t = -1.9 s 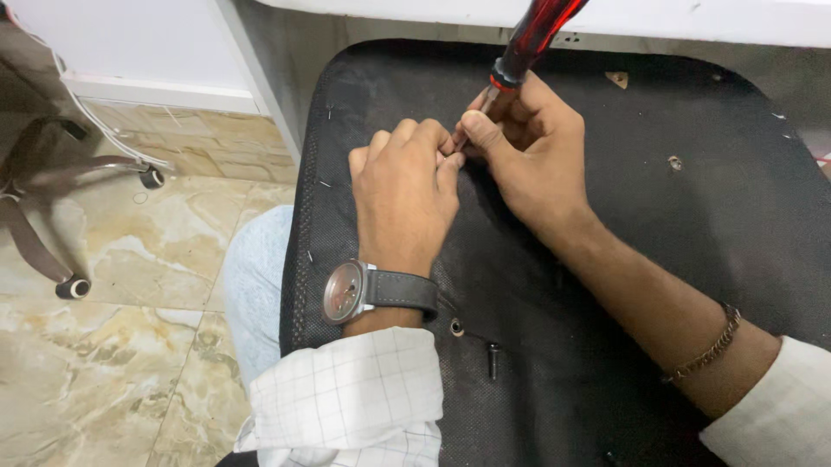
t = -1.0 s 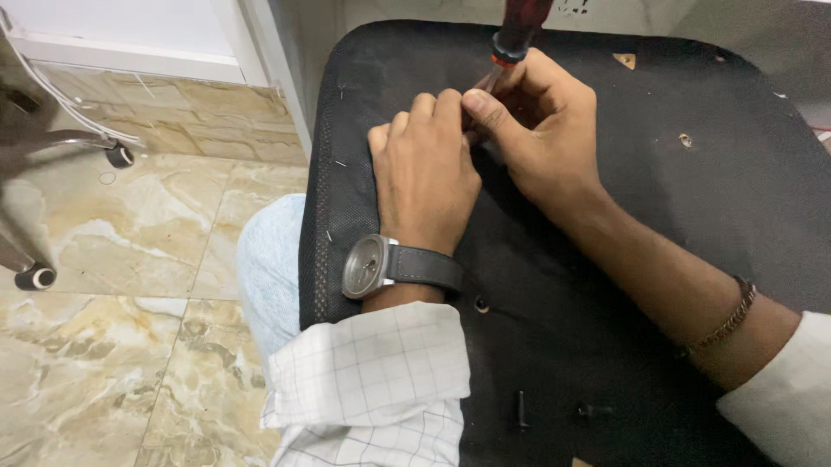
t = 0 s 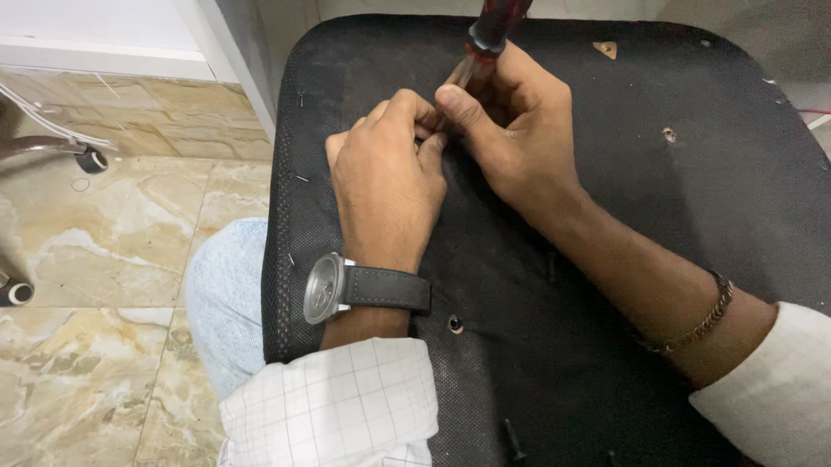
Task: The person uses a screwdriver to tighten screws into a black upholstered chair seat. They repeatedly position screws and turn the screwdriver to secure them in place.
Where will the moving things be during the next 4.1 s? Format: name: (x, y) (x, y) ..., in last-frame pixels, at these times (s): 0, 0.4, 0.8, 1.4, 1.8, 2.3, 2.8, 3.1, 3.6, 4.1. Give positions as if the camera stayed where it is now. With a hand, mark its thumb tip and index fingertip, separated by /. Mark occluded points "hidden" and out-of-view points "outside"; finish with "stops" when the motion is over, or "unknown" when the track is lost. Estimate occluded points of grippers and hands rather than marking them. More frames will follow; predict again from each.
red and black screwdriver: (487, 39) (475, 43) (461, 28) (460, 25) (469, 44) (456, 37) (445, 43) (462, 10) (460, 21) (496, 8)
left hand: (441, 135)/(430, 123) (446, 137)/(428, 135) (442, 136)/(426, 131) (438, 138)/(427, 132) (449, 110)/(435, 109) (435, 110)/(423, 104) (428, 125)/(410, 104) (429, 118)/(420, 118) (433, 111)/(424, 105) (443, 117)/(424, 120)
right hand: (444, 95)/(450, 92) (441, 100)/(457, 101) (442, 97)/(431, 87) (442, 97)/(435, 96) (454, 72)/(456, 80) (440, 77)/(444, 73) (436, 86)/(438, 90) (436, 80)/(443, 86) (434, 85)/(436, 87) (451, 65)/(443, 64)

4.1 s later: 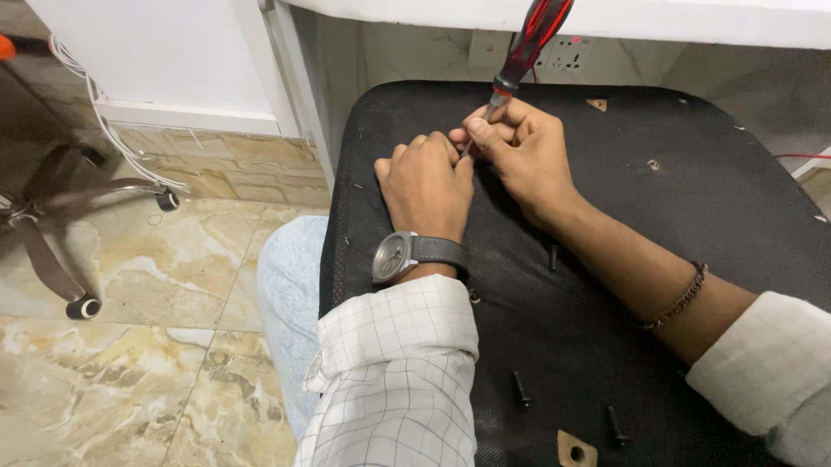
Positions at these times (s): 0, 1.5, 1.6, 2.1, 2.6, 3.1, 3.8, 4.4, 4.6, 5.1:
red and black screwdriver: (508, 80) (531, 68) (536, 68) (543, 85) (534, 94) (513, 85) (556, 102) (568, 112) (516, 84) (510, 115)
silver screw: hidden hidden hidden hidden (461, 156) (457, 161) (451, 170) hidden hidden hidden
left hand: (467, 160)/(452, 162) (467, 163)/(444, 155) (463, 156)/(435, 149) (466, 165)/(443, 160) (448, 170)/(444, 167) (474, 179)/(469, 160) (524, 222)/(490, 170) (477, 179)/(455, 160) (474, 178)/(457, 163) (458, 166)/(444, 144)
right hand: (474, 120)/(468, 120) (494, 104)/(496, 108) (497, 103)/(502, 103) (499, 103)/(499, 103) (493, 106)/(489, 107) (493, 113)/(488, 119) (523, 122)/(526, 128) (529, 128)/(529, 133) (487, 95)/(484, 104) (490, 118)/(479, 127)

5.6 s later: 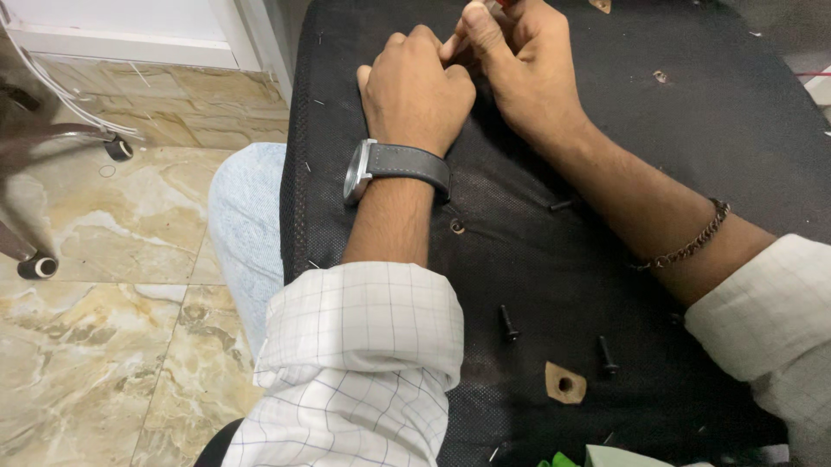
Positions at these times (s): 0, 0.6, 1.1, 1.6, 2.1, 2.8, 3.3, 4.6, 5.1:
red and black screwdriver: (499, 5) (488, 2) (470, 9) (471, 3) (447, 14) (454, 10) (459, 7) (458, 5) outside
left hand: (448, 72)/(435, 59) (444, 76)/(409, 55) (438, 67)/(414, 60) (452, 65)/(423, 61) (446, 67)/(421, 56) (443, 68)/(425, 64) (435, 67)/(426, 56) (440, 59)/(430, 66) (449, 68)/(438, 65)
right hand: (476, 14)/(461, 22) (454, 17)/(451, 33) (445, 35)/(450, 45) (442, 26)/(452, 42) (437, 30)/(448, 33) (449, 33)/(441, 40) (445, 39)/(451, 46) (443, 44)/(461, 40) (449, 39)/(444, 42)

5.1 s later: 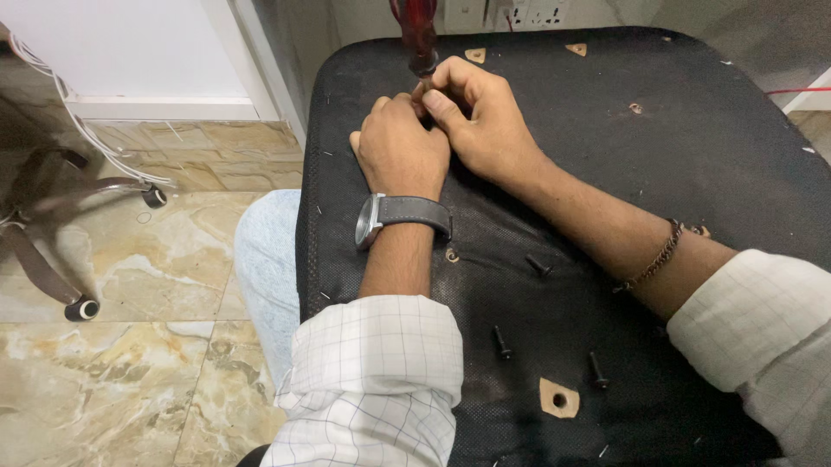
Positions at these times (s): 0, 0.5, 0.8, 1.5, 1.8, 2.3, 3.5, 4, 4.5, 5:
red and black screwdriver: (422, 58) (411, 69) (432, 54) (470, 45) (462, 47) (434, 41) (469, 51) (480, 51) (459, 40) (455, 41)
left hand: (431, 118)/(421, 115) (428, 111)/(422, 110) (432, 111)/(425, 117) (450, 112)/(429, 126) (448, 111)/(431, 125) (433, 114)/(424, 104) (445, 107)/(442, 98) (448, 112)/(440, 104) (444, 100)/(435, 101) (444, 83)/(444, 70)
right hand: (427, 96)/(422, 99) (419, 103)/(429, 99) (434, 90)/(428, 100) (442, 85)/(456, 79) (441, 89)/(454, 86) (435, 89)/(438, 81) (443, 74)/(446, 78) (445, 75)/(456, 41) (446, 62)/(476, 40) (458, 59)/(455, 34)

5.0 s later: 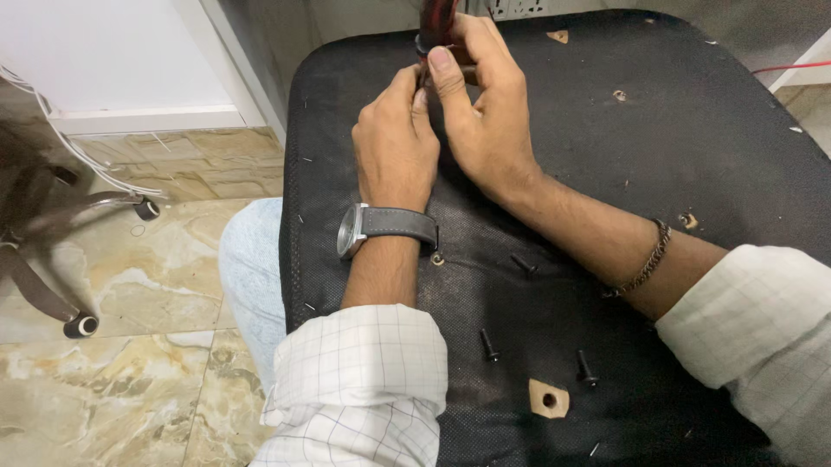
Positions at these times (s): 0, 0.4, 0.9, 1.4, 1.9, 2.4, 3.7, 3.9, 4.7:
red and black screwdriver: (431, 39) (441, 49) (445, 47) (451, 47) (439, 63) (441, 58) (488, 56) stops
left hand: (424, 82)/(423, 68) (425, 97)/(409, 103) (424, 92)/(415, 92) (425, 102)/(423, 99) (420, 104)/(401, 105) (421, 110)/(417, 108) (420, 118)/(397, 113) (419, 123)/(395, 116) (407, 97)/(394, 117)
right hand: (435, 58)/(431, 32) (417, 68)/(447, 54) (425, 69)/(443, 49) (427, 77)/(429, 74) (413, 93)/(428, 88) (423, 85)/(423, 77) (446, 55)/(454, 59) stops

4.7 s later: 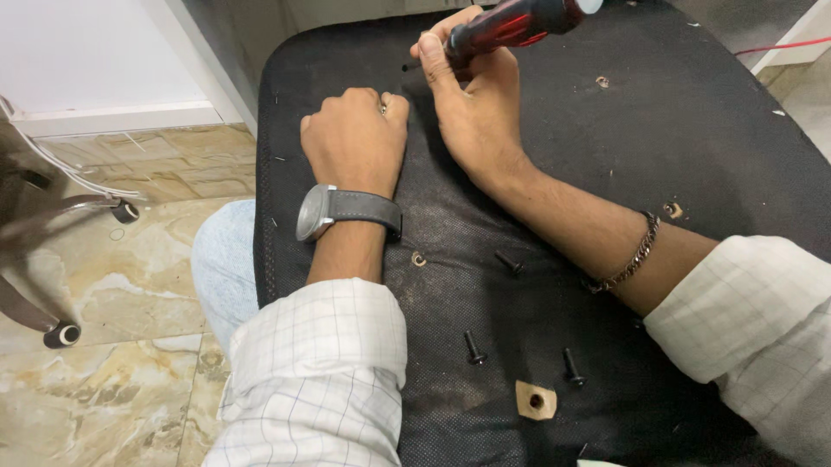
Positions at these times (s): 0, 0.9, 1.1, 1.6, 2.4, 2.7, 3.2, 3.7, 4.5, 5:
red and black screwdriver: (466, 43) (675, 12) (785, 20) outside (777, 109) (779, 133) (764, 155) (739, 149) (733, 238) (759, 118)
black upholstered chair seat: (515, 174) (515, 174) (515, 174) (515, 174) (515, 174) (515, 174) (515, 174) (491, 171) (478, 175) (478, 175)
silver screw: (384, 109) hidden hidden (446, 214) stops
black screw: (508, 262) (508, 262) (508, 262) (508, 262) (508, 262) (508, 262) (508, 262) (508, 262) (508, 262) (477, 224)
black screw: hidden (650, 310) (650, 310) (650, 310) (650, 310) (650, 310) (650, 310) (650, 310) (598, 309) (606, 260)
left hand: (389, 89)/(376, 111) (517, 206)/(486, 156) (553, 226)/(508, 162) (624, 228)/(596, 195) (663, 225)/(639, 197) (660, 200)/(639, 185) (359, 264)/(329, 239) (327, 359)/(298, 366) (450, 311)/(399, 269) (598, 275)/(586, 253)
right hand: (425, 42)/(434, 50) (651, 12)/(631, 28) (751, 31)/(727, 52) outside/(797, 94) (728, 118)/(719, 138) (713, 146)/(717, 151) (708, 170)/(694, 202) (675, 118)/(703, 186) (668, 201)/(667, 285) (713, 98)/(710, 178)

